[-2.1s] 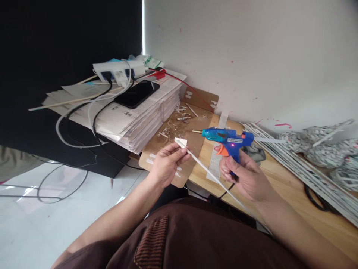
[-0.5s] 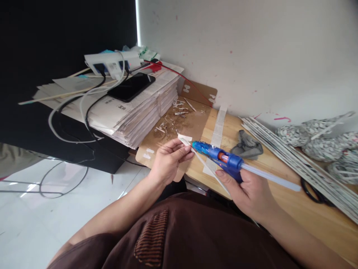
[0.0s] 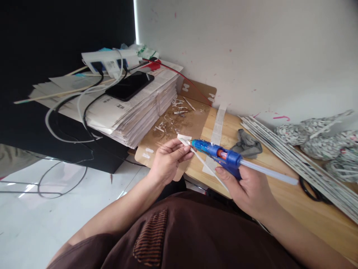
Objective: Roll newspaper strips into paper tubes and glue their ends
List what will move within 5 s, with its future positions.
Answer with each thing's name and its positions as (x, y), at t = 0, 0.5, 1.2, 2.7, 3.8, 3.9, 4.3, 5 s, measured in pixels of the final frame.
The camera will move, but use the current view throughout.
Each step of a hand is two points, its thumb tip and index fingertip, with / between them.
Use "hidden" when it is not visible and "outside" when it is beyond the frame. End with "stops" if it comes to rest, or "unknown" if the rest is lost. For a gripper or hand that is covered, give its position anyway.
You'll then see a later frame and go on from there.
blue hot glue gun: (222, 156) (219, 156) (226, 152) (224, 149) (223, 151) (222, 152) (223, 153) (220, 153)
rolled white paper tube: (211, 170) (211, 171) (215, 176) stops

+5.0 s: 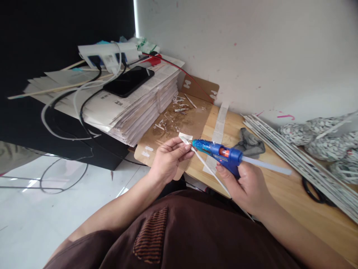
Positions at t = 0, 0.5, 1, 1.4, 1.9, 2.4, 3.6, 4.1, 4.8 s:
blue hot glue gun: (223, 154) (220, 156) (222, 131) (198, 129) (190, 121) stops
rolled white paper tube: (215, 176) (215, 176) (216, 180) (210, 178) (213, 181) (211, 165) (217, 166) (229, 182) (229, 185)
left hand: (191, 146)/(188, 140) (190, 146)/(187, 139) (188, 145)/(183, 142) (178, 146)/(172, 145) (182, 147)/(177, 145) (194, 149)/(189, 148) (200, 150)/(193, 150) (201, 155)/(194, 151) (196, 154)/(193, 149)
right hand: (218, 168)/(218, 162) (218, 169)/(219, 165) (224, 135)/(215, 147) (198, 133)/(195, 139) (191, 124)/(190, 129) (205, 162)/(205, 162) (213, 167)/(215, 172) (213, 166)/(212, 176) (213, 169)/(212, 181)

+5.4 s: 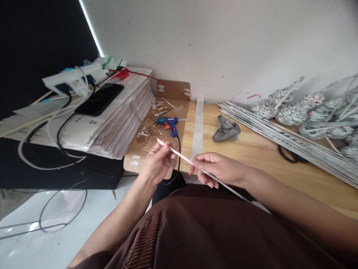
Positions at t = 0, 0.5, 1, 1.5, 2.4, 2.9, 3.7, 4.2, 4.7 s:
rolled white paper tube: (209, 174) (206, 153) (203, 159) (201, 155) (206, 157) (208, 161) (214, 161) (213, 157) (218, 162)
left hand: (169, 144)/(166, 145) (170, 139)/(172, 138) (191, 151)/(188, 148) (196, 151)/(192, 148) (207, 157)/(203, 156) (208, 160)/(203, 158) (211, 158)/(206, 157) (212, 156)/(208, 155) (216, 161)/(212, 157)
right hand: (192, 163)/(193, 173) (208, 156)/(206, 162) (210, 160)/(204, 170) (212, 160)/(208, 167) (211, 162)/(211, 165) (215, 164)/(216, 172) (220, 163)/(221, 174) (220, 163)/(220, 165) (222, 163)/(221, 175)

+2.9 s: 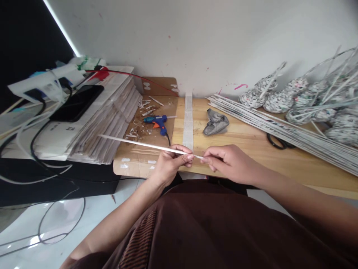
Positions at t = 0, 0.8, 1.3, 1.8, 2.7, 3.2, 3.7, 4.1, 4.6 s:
rolled white paper tube: (196, 156) (202, 156) (201, 152) (206, 157) (202, 156) (206, 160) stops
left hand: (195, 156)/(191, 154) (198, 153)/(194, 152) (199, 152)/(196, 151) (204, 155)/(200, 152) (201, 155)/(198, 153) (201, 157)/(195, 156) (197, 154)/(194, 154) stops
right hand: (203, 159)/(205, 167) (208, 158)/(211, 168) (208, 157)/(209, 160) (210, 157)/(210, 169) (208, 160)/(210, 166) (210, 160)/(213, 174) (207, 161)/(208, 162) (207, 161)/(206, 163) (201, 160)/(208, 167)

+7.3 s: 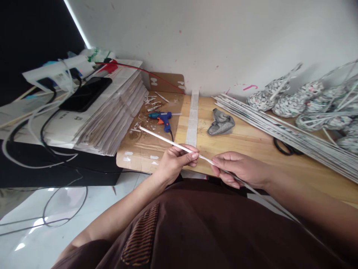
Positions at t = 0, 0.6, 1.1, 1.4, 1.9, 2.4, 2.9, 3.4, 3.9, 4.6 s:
rolled white paper tube: (215, 165) (214, 162) (213, 164) (211, 162) stops
left hand: (199, 154)/(197, 151) (201, 155)/(200, 153) (198, 153)/(197, 152) (198, 153)/(196, 152) (204, 160)/(203, 158) (198, 154)/(196, 154) (196, 153)/(194, 152) (197, 152)/(194, 151) (197, 152)/(195, 151) (195, 150)/(192, 150)
right hand: (210, 158)/(213, 175) (207, 163)/(212, 171) (207, 163)/(210, 174) (207, 160)/(209, 173) (203, 162)/(208, 173) (208, 164)/(210, 178) (205, 162)/(209, 173) stops

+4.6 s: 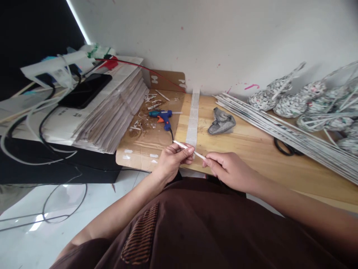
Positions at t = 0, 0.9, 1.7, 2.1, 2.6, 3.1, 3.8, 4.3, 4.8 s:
rolled white paper tube: (209, 162) (231, 179) (219, 169) (245, 186) (259, 160) (288, 122) hidden hidden hidden
flat newspaper strip: (193, 125) (193, 125) (193, 125) (193, 125) (193, 125) (193, 125) (200, 128) (199, 131) (202, 129)
crumpled gray cloth: (222, 122) (222, 122) (222, 122) (222, 122) (222, 122) (222, 122) (220, 121) (227, 125) (232, 122)
left hand: (195, 149)/(192, 149) (194, 151)/(193, 148) (198, 153)/(196, 151) (199, 153)/(198, 153) (192, 142)/(190, 138) (200, 171)/(201, 147) (188, 170)/(197, 164) (181, 163)/(194, 159) (202, 149)/(198, 140)
right hand: (205, 160)/(207, 170) (206, 159)/(210, 173) (203, 165)/(208, 171) (208, 161)/(206, 175) (238, 155)/(235, 160) (264, 107)/(259, 102) (226, 127)/(220, 122) (229, 128)/(225, 119) (214, 149)/(211, 138)

